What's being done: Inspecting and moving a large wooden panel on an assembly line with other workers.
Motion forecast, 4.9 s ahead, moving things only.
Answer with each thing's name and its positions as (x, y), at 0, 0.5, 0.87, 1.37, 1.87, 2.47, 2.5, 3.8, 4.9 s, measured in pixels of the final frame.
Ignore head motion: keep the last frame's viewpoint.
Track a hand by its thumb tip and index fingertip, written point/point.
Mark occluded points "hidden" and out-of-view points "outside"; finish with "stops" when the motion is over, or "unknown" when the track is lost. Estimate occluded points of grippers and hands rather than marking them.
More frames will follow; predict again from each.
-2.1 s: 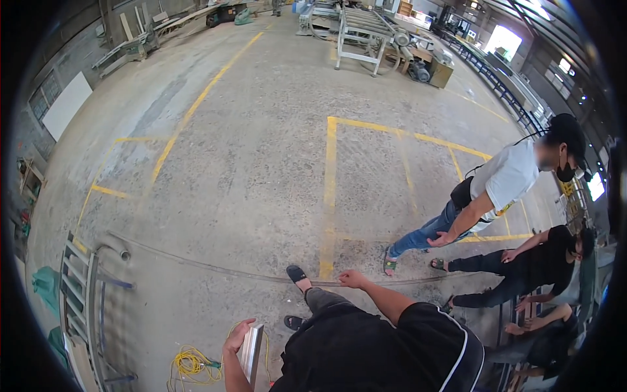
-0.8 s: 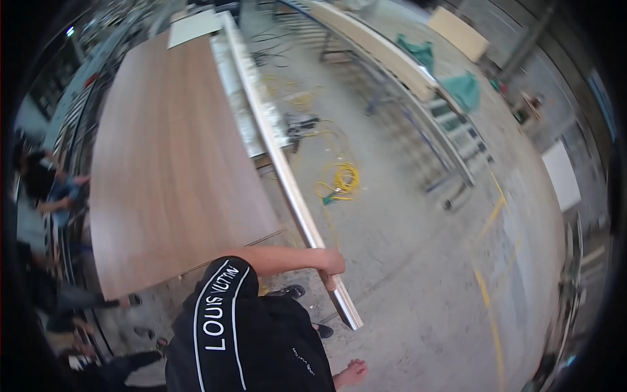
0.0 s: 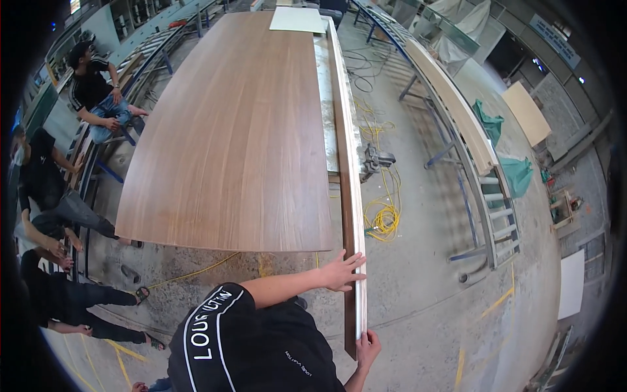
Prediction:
long narrow wooden board with pale edge: (350, 157) (340, 147) (337, 144) (337, 142) (336, 143) (336, 143) (337, 144) (334, 143) (356, 174)

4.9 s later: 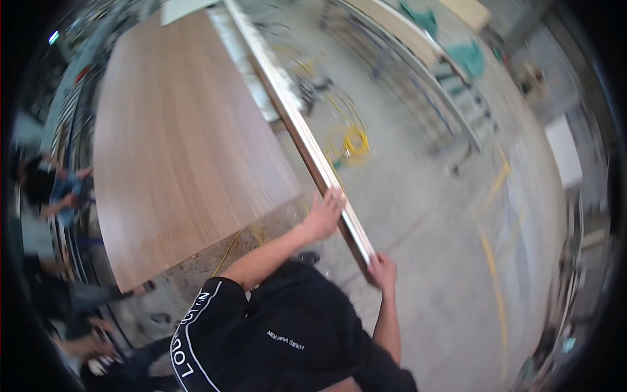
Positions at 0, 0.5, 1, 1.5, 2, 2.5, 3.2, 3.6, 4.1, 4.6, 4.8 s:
long narrow wooden board with pale edge: (285, 106) (308, 121) (338, 164) (310, 103) (293, 67) (281, 46) stops
left hand: (334, 222)/(343, 199) (341, 255)/(356, 230) (358, 290)/(382, 279) (381, 287)/(388, 281) (375, 335)/(367, 326) (364, 372)/(363, 361) (338, 385)/(338, 381) (330, 376)/(330, 375) (292, 381)/(293, 379) (263, 371)/(264, 369) (251, 364)/(253, 362)
right hand: (372, 257)/(375, 258) (373, 282)/(381, 279) (323, 323)/(324, 324) (316, 323)/(314, 322) (320, 344)/(317, 342) (309, 353)/(305, 348) (306, 349)/(303, 342) (298, 351)/(296, 343) (278, 328)/(278, 322) (292, 311)/(295, 308) (260, 308)/(263, 305)

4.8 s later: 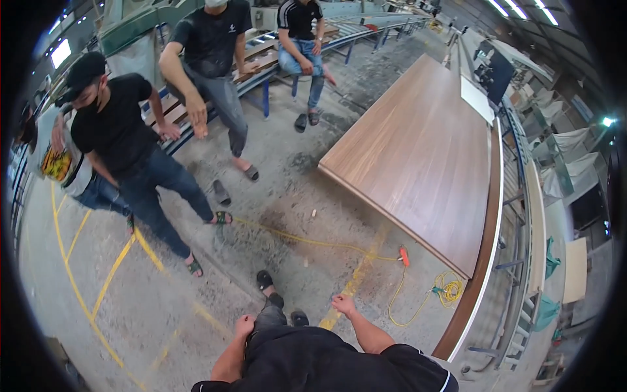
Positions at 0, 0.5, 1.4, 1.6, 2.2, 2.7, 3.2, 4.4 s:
left hand: (253, 314)/(253, 315) (239, 264)/(240, 267) (244, 191)/(245, 194) (249, 183)/(251, 186) (272, 134)/(272, 138) (284, 126)/(283, 131) (322, 101)/(320, 105) (336, 91)/(335, 93)
right hand: (331, 299)/(333, 300) (349, 212)/(356, 209) (324, 168)/(329, 160) (339, 159)/(350, 149) (363, 145)/(375, 136) (385, 117)/(395, 114) unknown

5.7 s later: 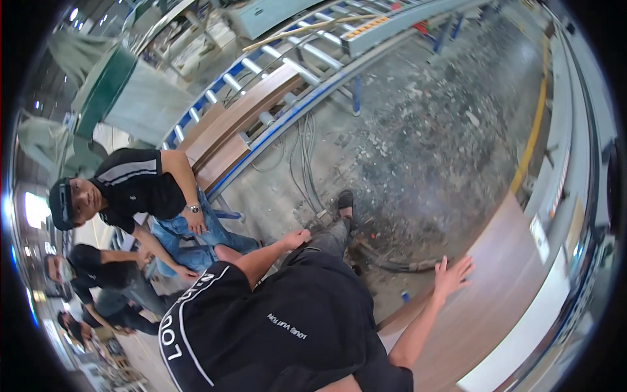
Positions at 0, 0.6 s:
left hand: (307, 231)/(306, 234) (314, 192)/(313, 198)
right hand: (443, 258)/(469, 256) (457, 214)/(467, 211)

